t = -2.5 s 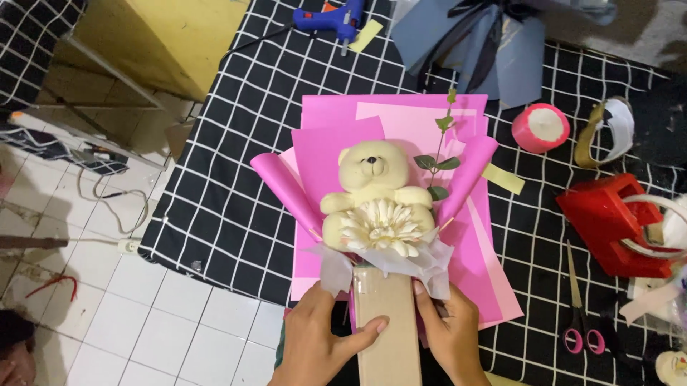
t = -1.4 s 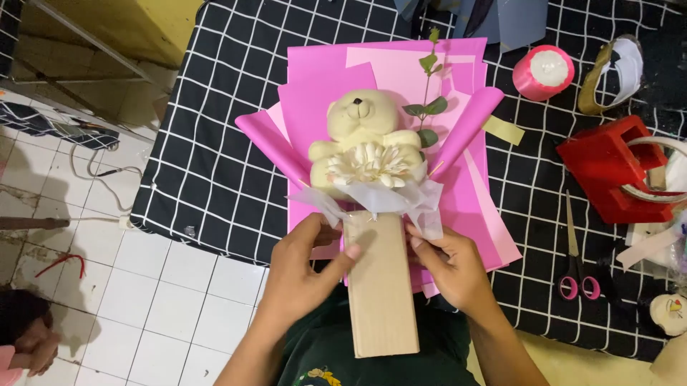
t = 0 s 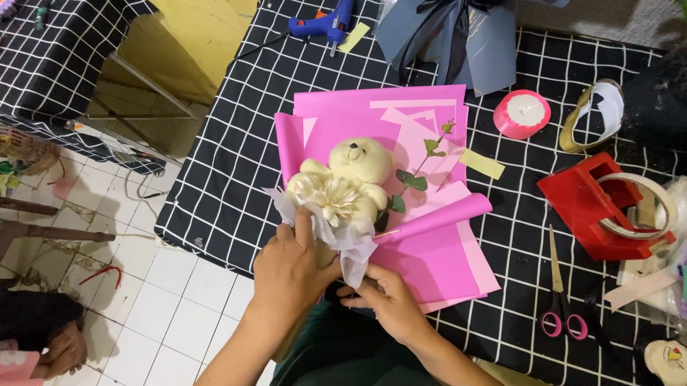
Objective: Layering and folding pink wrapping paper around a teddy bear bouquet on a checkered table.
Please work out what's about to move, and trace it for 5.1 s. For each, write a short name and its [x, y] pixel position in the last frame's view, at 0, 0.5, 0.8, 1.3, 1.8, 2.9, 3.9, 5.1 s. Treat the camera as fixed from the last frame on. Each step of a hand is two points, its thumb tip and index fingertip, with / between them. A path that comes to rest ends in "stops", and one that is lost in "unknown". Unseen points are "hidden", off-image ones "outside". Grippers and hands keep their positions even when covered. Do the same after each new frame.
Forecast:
teddy bear bouquet in pink wrapping: [338, 198] [340, 199] [337, 199] [337, 198] [339, 202] [334, 201] [329, 205] [329, 176]
left hand: [348, 257]/[300, 210] [350, 258]/[299, 213] [347, 258]/[299, 219] [343, 262]/[297, 221] [347, 264]/[300, 224] [341, 267]/[293, 238] [337, 265]/[287, 230] [300, 249]/[286, 205]
right hand: [354, 282]/[339, 270] [364, 292]/[352, 272] [542, 288]/[543, 271] [638, 250]/[678, 234] [655, 235]/[673, 231] [680, 233]/[684, 250] [640, 259]/[650, 261] [314, 247]/[308, 195]

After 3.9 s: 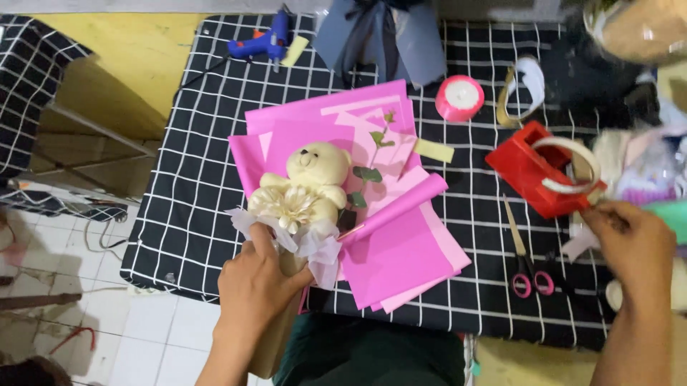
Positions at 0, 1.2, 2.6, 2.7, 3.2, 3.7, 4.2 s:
teddy bear bouquet in pink wrapping: [301, 206] [293, 175] [265, 165] [264, 166] [261, 169] [238, 162] [231, 160]
left hand: [317, 262]/[264, 237] [276, 250]/[258, 212] [271, 261]/[246, 205] [273, 270]/[242, 202] [253, 249]/[236, 205] [251, 233]/[252, 209] [236, 219]/[272, 200]
right hand: [591, 213]/[600, 213] [286, 243]/[272, 194] [272, 247]/[263, 234] [273, 247]/[263, 235] [260, 246]/[260, 242] [274, 241]/[301, 220] [278, 254]/[286, 216]

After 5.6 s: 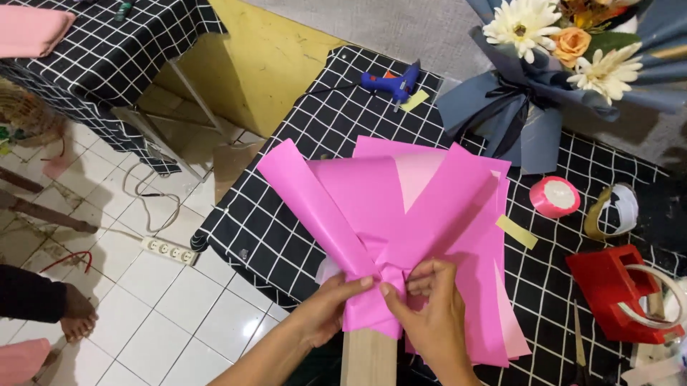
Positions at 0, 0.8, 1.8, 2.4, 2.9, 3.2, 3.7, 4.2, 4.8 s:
teddy bear bouquet in pink wrapping: [378, 241] [377, 253] [393, 247] [364, 211] [378, 152] [380, 145] [399, 170] [419, 192] [420, 188]
left hand: [369, 284]/[375, 278] [385, 307]/[385, 288] [349, 335]/[360, 281] [332, 285]/[337, 248] [382, 227]/[384, 211] [393, 233]/[391, 211] [408, 257]/[401, 236] [433, 275]/[430, 255] [432, 274]/[425, 253]
right hand: [386, 289]/[418, 271] [392, 322]/[404, 310] [323, 96]/outside [478, 84]/[478, 6] outside outside outside [676, 348]/outside outside

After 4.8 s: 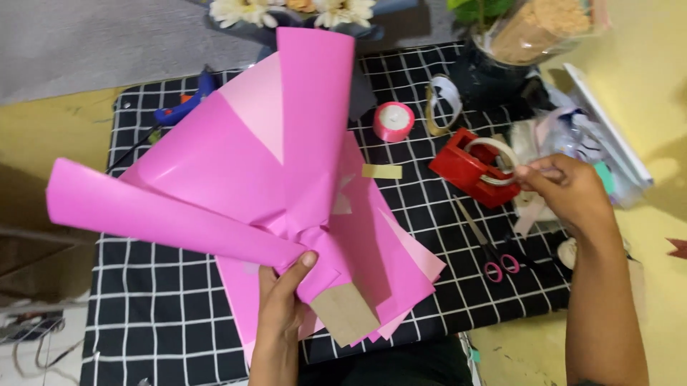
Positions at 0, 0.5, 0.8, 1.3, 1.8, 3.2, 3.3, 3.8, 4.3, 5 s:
teddy bear bouquet in pink wrapping: [258, 193] [258, 194] [256, 195] [257, 195] [275, 193] [266, 209] [261, 209] [263, 207] [241, 214] [306, 251]
left hand: [308, 261]/[303, 243] [310, 264]/[304, 242] [308, 265]/[307, 246] [309, 266]/[307, 245] [321, 267]/[320, 242] [329, 275]/[314, 259] [324, 277]/[307, 257] [311, 275]/[298, 249] [321, 319]/[258, 274] [366, 378]/[350, 326]
right hand: [524, 177]/[527, 174] [524, 173]/[537, 182] [527, 173]/[541, 183] [525, 187]/[520, 186] [532, 194]/[539, 192] [327, 260]/[330, 184] [319, 261]/[347, 178] [347, 254]/[370, 223] [293, 325]/[295, 253] [366, 311]/[364, 302]

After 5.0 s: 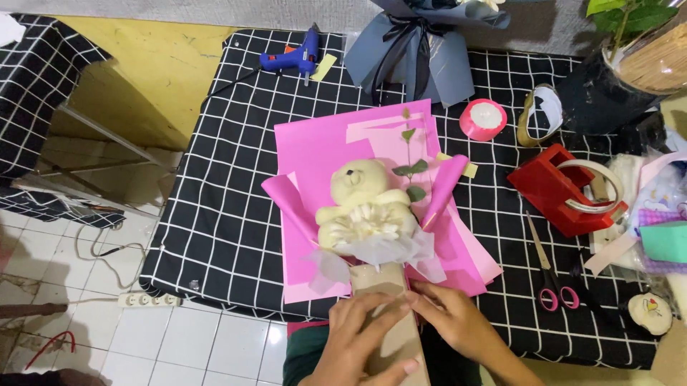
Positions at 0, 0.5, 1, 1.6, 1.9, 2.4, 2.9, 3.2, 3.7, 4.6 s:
teddy bear bouquet in pink wrapping: [370, 225] [374, 219] [370, 220] [372, 224] [373, 224] [369, 224] [377, 212] [382, 203] [365, 206] [394, 197]
stack of pink wrapping paper sheets: [311, 177] [311, 177] [311, 177] [311, 177] [311, 177] [311, 177] [311, 177] [311, 177] [282, 222] [275, 215]
left hand: [410, 363]/[404, 309] [356, 303]/[344, 272] [351, 305]/[340, 277] [261, 198]/[259, 193] [281, 161]/[270, 177] [255, 195]/[257, 194] [363, 302]/[350, 269] [337, 275]/[328, 252] [315, 287]/[265, 253] [283, 278]/[233, 255]
right hand: [413, 301]/[410, 292] [401, 308]/[411, 270] [391, 309]/[406, 273] [392, 311]/[407, 272] [393, 312]/[408, 274] [396, 315]/[410, 278] [399, 317]/[417, 259] [404, 303]/[417, 257] [400, 303]/[415, 263] [415, 298]/[428, 262]

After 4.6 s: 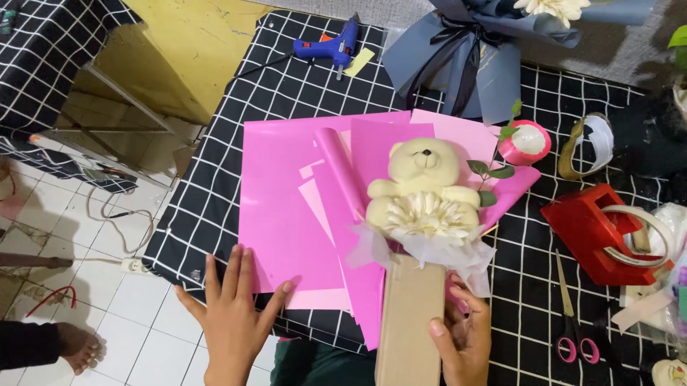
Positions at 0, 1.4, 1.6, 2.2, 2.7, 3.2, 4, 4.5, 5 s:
teddy bear bouquet in pink wrapping: [423, 217] [400, 223] [402, 223] [399, 225] [402, 225] [403, 224] [402, 222] [416, 214] [445, 215]
stack of pink wrapping paper sheets: [295, 220] [309, 210] stops
left hand: [295, 287]/[246, 254] [377, 314]/[368, 280] [377, 314]/[367, 281] [377, 312]/[366, 278] [379, 316]/[368, 285] [379, 314]/[369, 282] [378, 314]/[368, 280] [386, 310]/[377, 274] [398, 324]/[393, 278]
right hand: [432, 328]/[450, 292] [414, 322]/[430, 281] [412, 324]/[431, 285] [410, 324]/[427, 280] [410, 327]/[429, 285] [410, 325]/[429, 285] [411, 328]/[429, 281] [422, 327]/[441, 279] [456, 329]/[468, 273]

